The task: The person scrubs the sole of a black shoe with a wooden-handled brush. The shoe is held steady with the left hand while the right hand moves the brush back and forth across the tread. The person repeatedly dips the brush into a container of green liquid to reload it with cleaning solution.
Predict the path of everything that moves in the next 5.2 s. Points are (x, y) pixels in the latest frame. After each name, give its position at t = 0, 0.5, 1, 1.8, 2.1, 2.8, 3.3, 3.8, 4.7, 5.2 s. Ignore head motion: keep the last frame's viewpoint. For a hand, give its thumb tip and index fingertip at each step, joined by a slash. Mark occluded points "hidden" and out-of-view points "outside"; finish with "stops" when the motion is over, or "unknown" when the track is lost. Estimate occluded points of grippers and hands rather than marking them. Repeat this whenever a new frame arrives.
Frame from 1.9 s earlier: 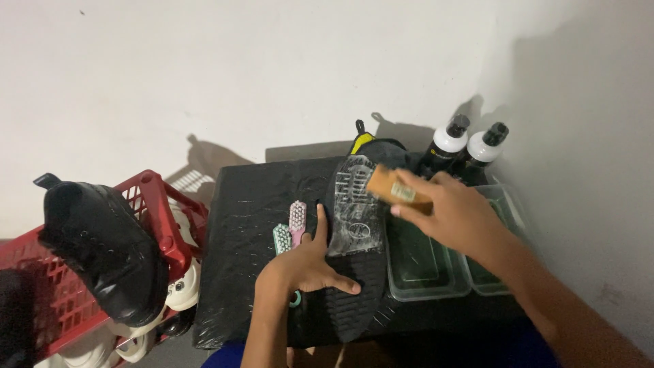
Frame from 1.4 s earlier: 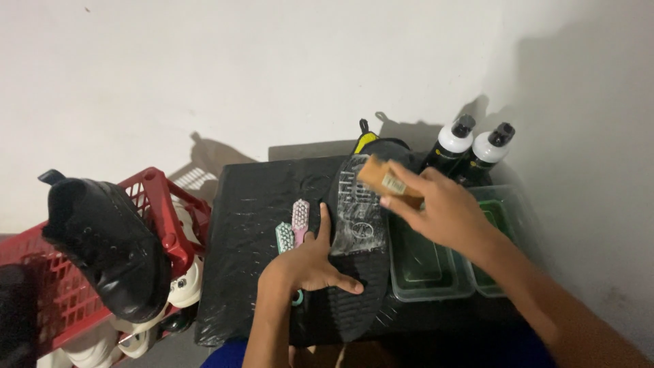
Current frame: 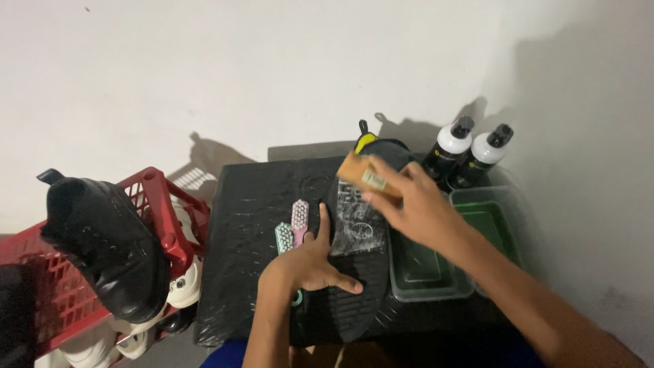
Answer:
wooden scrub brush: (372, 179) (366, 182) (367, 189) (378, 181) (382, 181) (370, 199) (368, 193) (376, 178) (370, 178) (379, 171)
right hand: (370, 202)/(370, 162) (367, 202)/(365, 164) (368, 205)/(366, 168) (378, 207)/(378, 166) (380, 208)/(382, 167) (371, 220)/(366, 179) (371, 220)/(365, 176) (375, 201)/(375, 161) (371, 202)/(367, 160) (379, 197)/(379, 156)

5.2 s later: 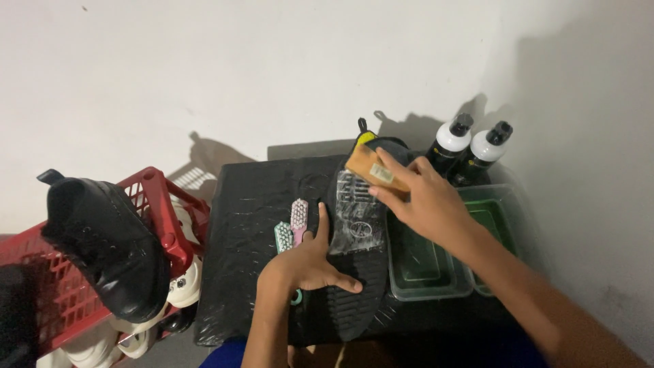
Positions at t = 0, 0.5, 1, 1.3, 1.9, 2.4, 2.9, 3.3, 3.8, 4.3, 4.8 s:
wooden scrub brush: (379, 172) (369, 192) (368, 194) (367, 199) (365, 189) (365, 188) (364, 201) (366, 217) (367, 234) (370, 237) (379, 219)
right hand: (379, 198)/(379, 157) (372, 215)/(363, 172) (372, 219)/(363, 174) (368, 223)/(359, 182) (366, 208)/(362, 167) (366, 214)/(361, 170) (367, 225)/(358, 185) (368, 240)/(355, 201) (370, 260)/(355, 218) (375, 264)/(360, 222) (384, 248)/(370, 202)

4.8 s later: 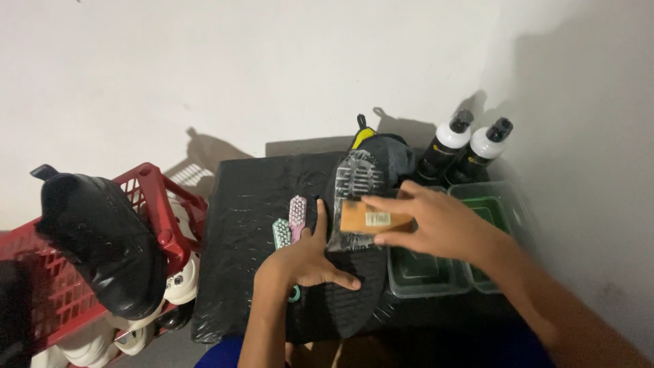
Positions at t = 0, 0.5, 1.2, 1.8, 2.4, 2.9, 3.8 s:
wooden scrub brush: (377, 217) (376, 223) (382, 228) (382, 230) (379, 209) (368, 209) (381, 172)
right hand: (381, 246)/(368, 200) (381, 250)/(367, 207) (386, 253)/(371, 209) (387, 254)/(372, 211) (385, 231)/(370, 191) (371, 231)/(360, 194) (380, 194)/(381, 153)

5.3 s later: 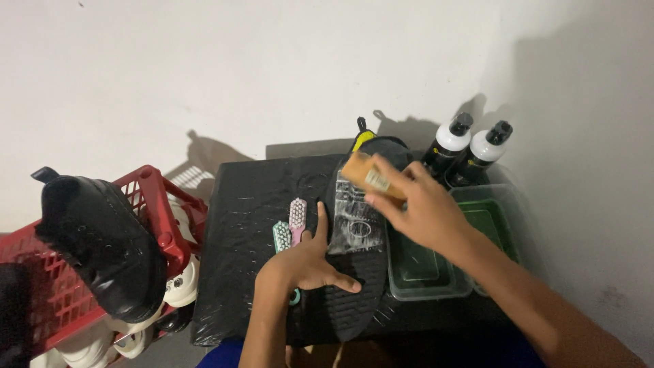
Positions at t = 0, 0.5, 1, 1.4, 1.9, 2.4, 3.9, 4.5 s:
wooden scrub brush: (374, 178) (378, 170) (377, 169) (377, 179) (381, 176) (385, 178) (372, 175) (366, 195)
right hand: (373, 203)/(376, 163) (376, 196)/(381, 154) (375, 192)/(377, 152) (376, 205)/(376, 165) (379, 201)/(383, 160) (384, 203)/(387, 163) (368, 200)/(370, 162) (368, 217)/(362, 179)

